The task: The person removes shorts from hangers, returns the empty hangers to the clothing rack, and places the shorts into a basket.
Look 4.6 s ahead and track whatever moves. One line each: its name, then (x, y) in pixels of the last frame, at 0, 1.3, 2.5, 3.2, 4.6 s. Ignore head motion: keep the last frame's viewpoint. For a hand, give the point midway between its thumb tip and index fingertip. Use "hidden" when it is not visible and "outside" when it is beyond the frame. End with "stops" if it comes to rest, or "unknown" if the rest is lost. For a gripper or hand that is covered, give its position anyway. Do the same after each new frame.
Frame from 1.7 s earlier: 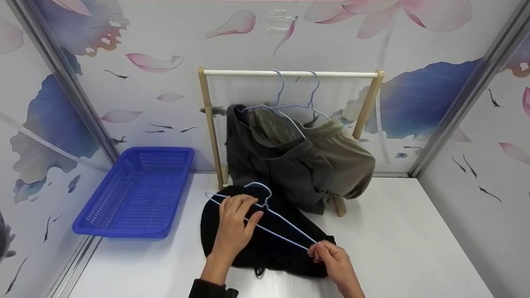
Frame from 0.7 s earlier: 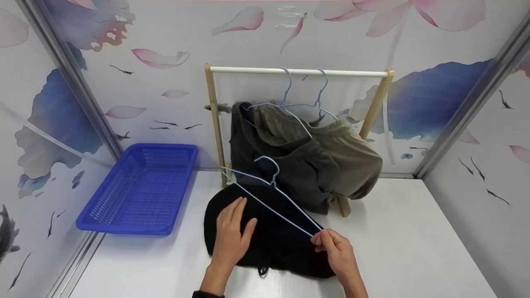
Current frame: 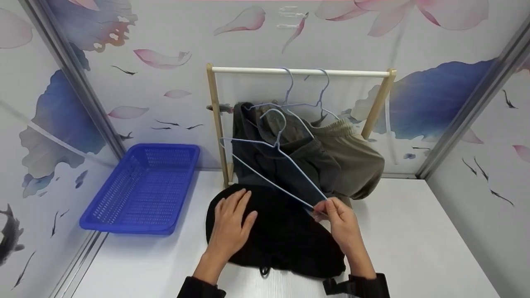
light blue wire hanger: (273, 159) (280, 126) (268, 118) (262, 125) (263, 124)
left hand: (257, 202) (260, 202) (258, 205) (259, 208) (265, 211)
right hand: (325, 205) (328, 174) (311, 158) (302, 163) (320, 196)

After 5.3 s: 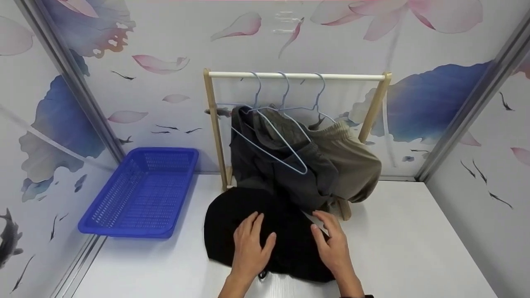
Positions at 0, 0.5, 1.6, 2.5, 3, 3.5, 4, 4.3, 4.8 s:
black shorts: (269, 234) (269, 234) (269, 234) (265, 232) (266, 233) (263, 236) (261, 238) (258, 241) (255, 240)
left hand: (272, 222) (282, 231) (285, 241) (285, 237) (284, 238) (272, 243) (266, 242) (259, 239) (249, 226)
right hand: (316, 218) (319, 221) (318, 230) (317, 237) (309, 237) (303, 239) (303, 240) stops

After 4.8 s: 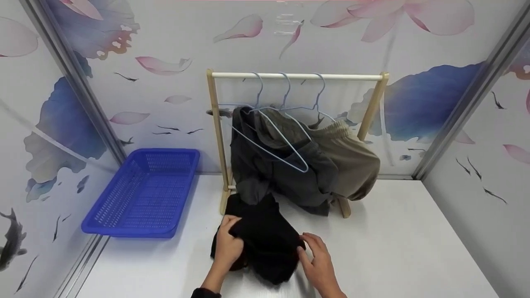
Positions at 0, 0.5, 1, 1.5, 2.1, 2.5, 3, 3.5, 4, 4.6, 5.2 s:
black shorts: (258, 237) (252, 232) (243, 218) (228, 202) (209, 188) (193, 178) (170, 164) (149, 157) (155, 182) (157, 198) (159, 196)
left hand: (251, 224) (239, 214) (231, 200) (211, 185) (192, 173) (177, 163) (149, 149) (125, 142) (136, 170) (149, 187) (172, 187)
right hand: (302, 240) (301, 240) (297, 239) (296, 239) (290, 232) (285, 227) (281, 226) (279, 226) (281, 229) (281, 231) (283, 232)

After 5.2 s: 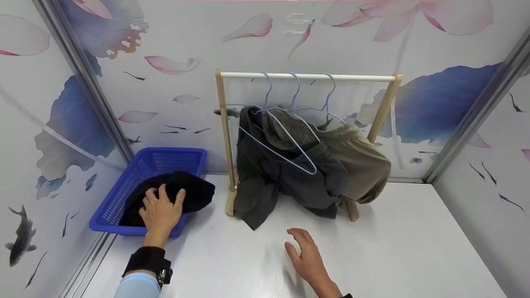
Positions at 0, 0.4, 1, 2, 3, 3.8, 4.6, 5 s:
left hand: (179, 187) (175, 200) (173, 200) (223, 195) (268, 215) (283, 217) (292, 213) (293, 213)
right hand: (290, 235) (291, 236) (294, 235) (307, 222) (318, 215) (335, 192) (344, 169) (344, 164)

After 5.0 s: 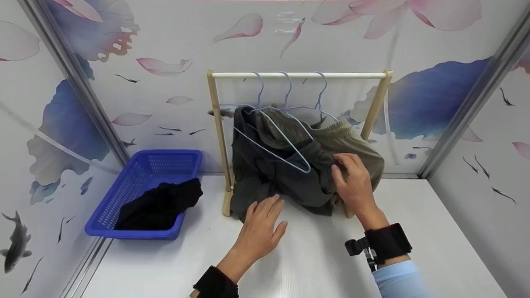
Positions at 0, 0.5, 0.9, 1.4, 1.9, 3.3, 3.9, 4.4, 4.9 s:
dark gray shorts: (282, 169) (282, 169) (282, 169) (280, 170) (280, 171) (287, 171) (288, 172) (288, 176) (288, 183)
light blue wire hanger: (286, 118) (286, 118) (286, 118) (284, 118) (285, 119) (295, 118) (299, 119) (300, 127) (302, 137)
left hand: (289, 212) (292, 213) (292, 213) (292, 209) (289, 200) (284, 199) stops
right hand: (337, 162) (333, 159) (328, 157) (323, 162) (330, 160) (341, 159) (345, 162) (345, 169) (347, 178)

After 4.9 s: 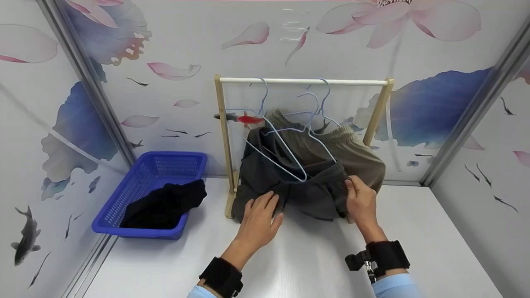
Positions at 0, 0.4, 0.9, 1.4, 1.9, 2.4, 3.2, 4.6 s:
dark gray shorts: (291, 185) (292, 190) (293, 196) (293, 203) (294, 210) (294, 217) (292, 225) (287, 229)
light blue wire hanger: (305, 141) (305, 148) (305, 156) (303, 165) (304, 181) (303, 194) (295, 214) (290, 224)
right hand: (348, 182) (349, 188) (350, 197) (349, 206) (349, 219) (348, 228) (347, 243) (345, 245)

